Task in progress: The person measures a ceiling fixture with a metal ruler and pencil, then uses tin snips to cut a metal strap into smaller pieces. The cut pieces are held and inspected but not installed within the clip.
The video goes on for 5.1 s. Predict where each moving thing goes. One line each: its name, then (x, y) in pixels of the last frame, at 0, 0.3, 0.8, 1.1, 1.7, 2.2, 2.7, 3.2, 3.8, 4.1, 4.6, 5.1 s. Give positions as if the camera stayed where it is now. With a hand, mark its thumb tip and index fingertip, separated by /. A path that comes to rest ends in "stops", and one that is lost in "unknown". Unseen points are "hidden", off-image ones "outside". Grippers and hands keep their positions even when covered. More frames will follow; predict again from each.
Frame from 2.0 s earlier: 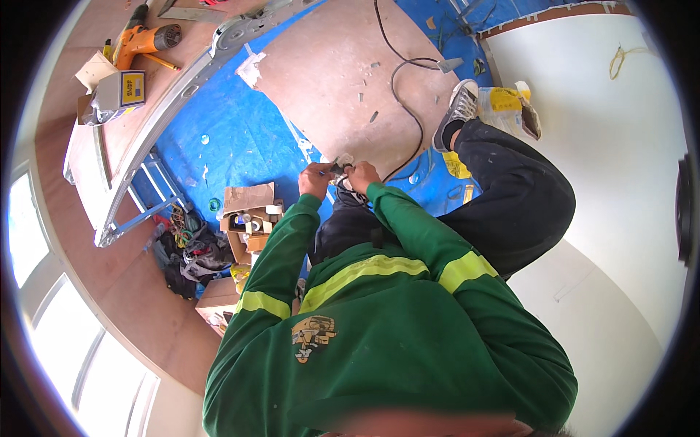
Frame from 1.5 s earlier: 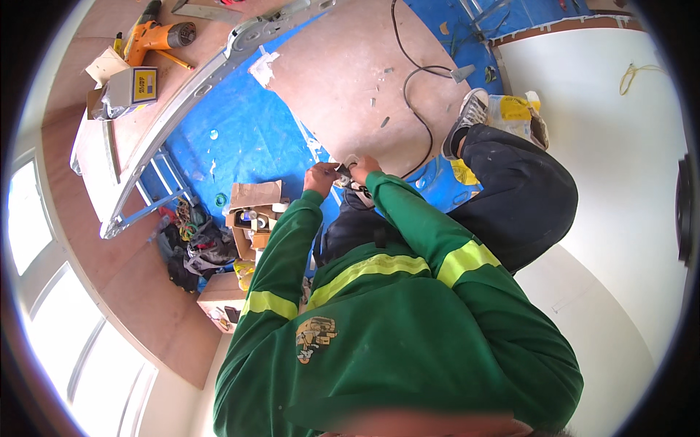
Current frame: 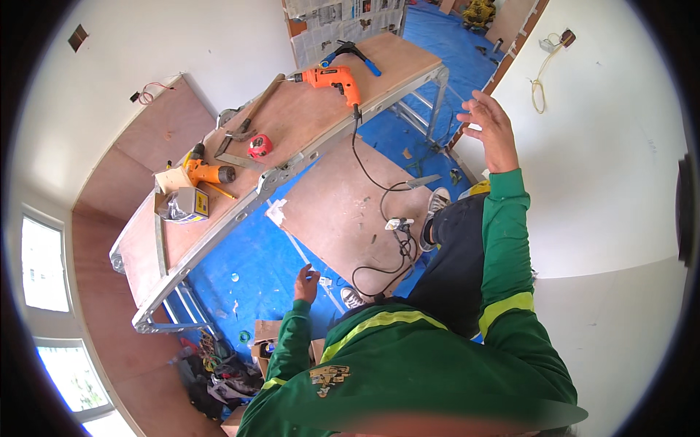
grey metal angle strip: (160, 235) (160, 235) (160, 235) (160, 235) (160, 235) (160, 235) (160, 235) (160, 235) (160, 235) (158, 221) stops
yellow pencil: (221, 191) (221, 191) (221, 191) (221, 191) (221, 191) (221, 191) (221, 191) (221, 191) (221, 191) (221, 191) (221, 191) (256, 206)
left hand: (318, 273)/(310, 265) (335, 277)/(327, 268) (324, 234)/(317, 227) (328, 219)/(320, 210) (329, 225)/(320, 216) (338, 264)/(329, 255) (357, 269)/(351, 259) (360, 277)/(353, 269) (164, 234)/(147, 237) (165, 241)/(154, 243) stops
right hand: (473, 102)/(472, 96) (469, 111)/(469, 104) (482, 98)/(477, 94) (477, 95)/(473, 93) (414, 145)/(420, 145) (414, 152)/(421, 143) (427, 155)/(431, 146) (440, 158)/(444, 151) (454, 167)/(458, 159) (458, 170)/(463, 161) (244, 207)/(248, 199) (284, 214)/(290, 210)

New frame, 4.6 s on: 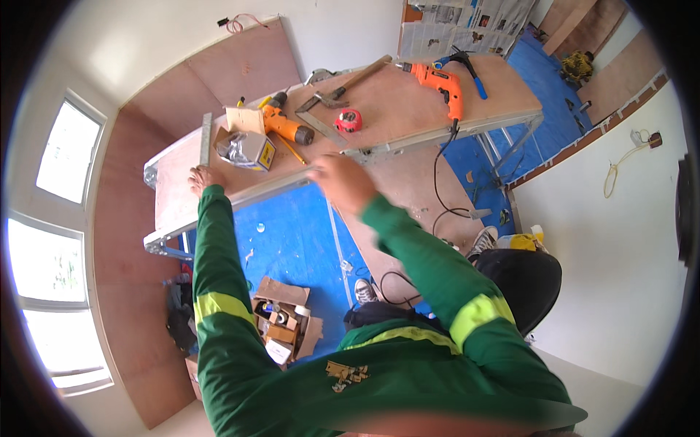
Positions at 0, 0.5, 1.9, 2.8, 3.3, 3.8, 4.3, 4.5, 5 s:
grey metal angle strip: (205, 151) (207, 151) (204, 207) (190, 110) hidden hidden hidden hidden hidden
yellow pencil: (291, 150) (325, 180) (525, 177) (505, 90) hidden hidden hidden hidden hidden
left hand: (210, 171)/(200, 171) (209, 171)/(201, 175) (210, 212)/(197, 215) (183, 159)/(187, 197) unknown
right hand: (313, 176)/(320, 169) (350, 199)/(357, 197) (524, 188)/(517, 208) (504, 101)/(506, 113) unknown

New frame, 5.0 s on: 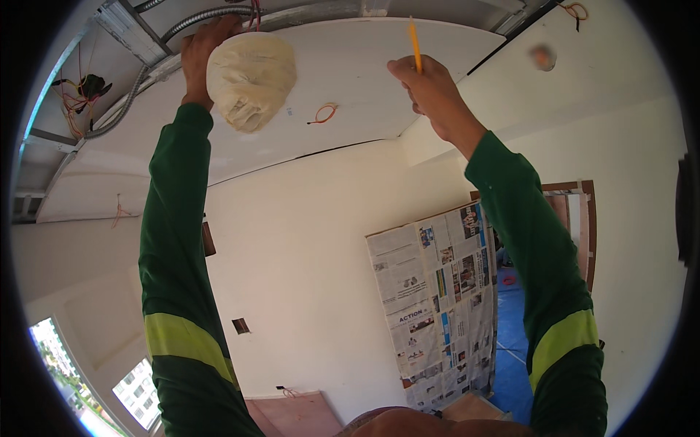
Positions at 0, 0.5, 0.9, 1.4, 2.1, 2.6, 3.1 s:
grey metal angle strip: (279, 20) (277, 21) (279, 23) (284, 21) (312, 14) (333, 11) (349, 10)
yellow pencil: (416, 48) (412, 40) (392, 31) hidden hidden hidden outside
left hand: (244, 38)/(239, 25) (262, 41)/(256, 25) (263, 36)/(253, 26) (260, 39)/(256, 22) (256, 32)/(251, 15) (266, 30)/(258, 24) (274, 18)/(262, 18)
right hand: (392, 66)/(401, 76) (403, 57)/(403, 75) (410, 51)/(402, 55) outside outside outside outside

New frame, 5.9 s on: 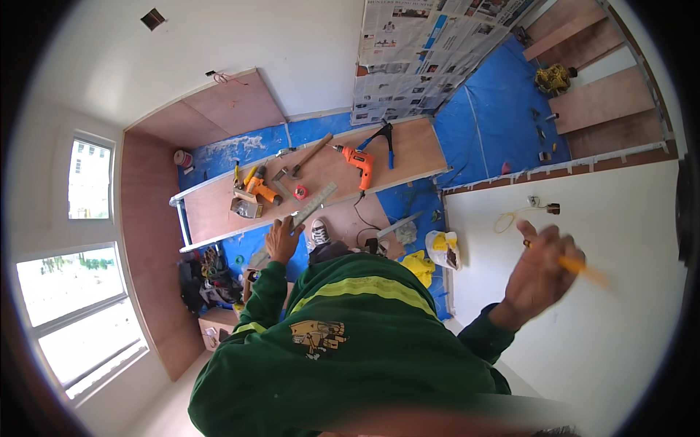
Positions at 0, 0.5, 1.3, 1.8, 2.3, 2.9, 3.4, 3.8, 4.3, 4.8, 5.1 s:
grey metal angle strip: (303, 214) (295, 241) (299, 216) (303, 222) (314, 223) (298, 239) (311, 239) (304, 241) (305, 273) (304, 269) (296, 252)
yellow pencil: (571, 265) (570, 346) (588, 343) (600, 341) stops
left hand: (302, 227)/(290, 218) (299, 252)/(284, 245) (299, 228)/(291, 212) (306, 235)/(297, 219) (318, 232)/(310, 216) (302, 257)/(290, 255) (316, 254)/(303, 253) (312, 253)/(307, 258) (314, 281)/(312, 288) (312, 283)/(308, 286) (301, 271)/(298, 273)
right hand: (564, 261)/(575, 251) (550, 402)/(568, 398) unknown

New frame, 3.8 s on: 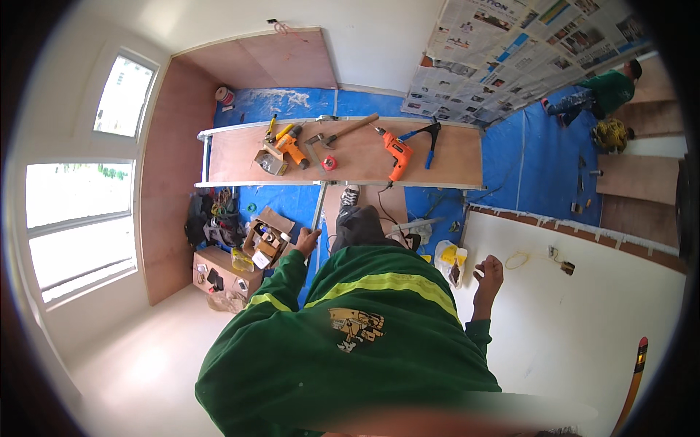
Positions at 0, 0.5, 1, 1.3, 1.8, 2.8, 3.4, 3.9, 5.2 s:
grey metal angle strip: (317, 215) (308, 246) (308, 243) (305, 224) (321, 197) (351, 155) (385, 220) (370, 244) (323, 241)
left hand: (321, 229)/(314, 232) (314, 257)/(310, 263) (311, 258)/(307, 260) (304, 244)/(301, 244) (313, 215)/(311, 210) (338, 159)/(334, 157) (381, 223)/(387, 222) (378, 223)/(394, 222) (395, 142)/(386, 148)
right hand: (490, 259)/(488, 259) (489, 245)/(486, 246) (486, 269)/(482, 268) (481, 277)/(475, 276) (449, 321)/(444, 320) (360, 320)/(355, 317) (361, 284)/(376, 291) (342, 262)/(340, 269) (303, 240)/(297, 239)

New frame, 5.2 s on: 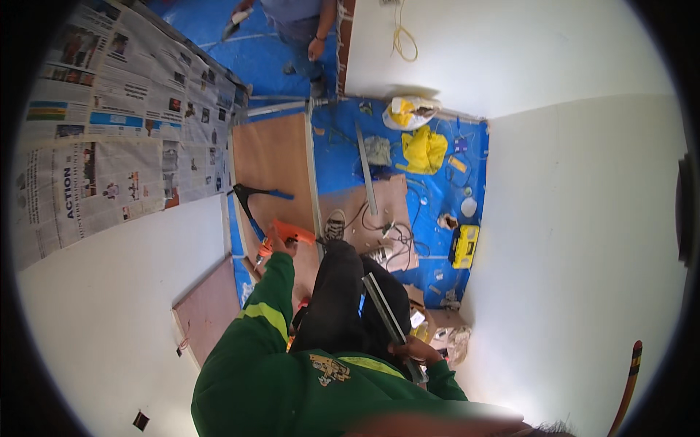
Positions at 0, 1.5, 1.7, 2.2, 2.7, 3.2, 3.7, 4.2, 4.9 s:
grey metal angle strip: (392, 322) (425, 240) (426, 231) (440, 240) (445, 244) (441, 258) (438, 248) (439, 252) (434, 230)
orange corded drill: (280, 235) (278, 132) (276, 131) (280, 127) (284, 122) (290, 133) stops
blue-handled hand riveter: (249, 199) (249, 199) (249, 199) (249, 199) (249, 199) (258, 197) (267, 182) (262, 174) hidden
left hand: (270, 225)/(281, 229) (266, 115)/(272, 120) (266, 115)/(267, 123) unknown
right hand: (390, 350)/(390, 350) (410, 255)/(409, 258) (412, 240)/(410, 240) (433, 235)/(430, 237) (443, 237)/(440, 238) (443, 250)/(441, 250) (431, 240)/(426, 241) (436, 242)/(431, 241) (402, 229)/(404, 224)

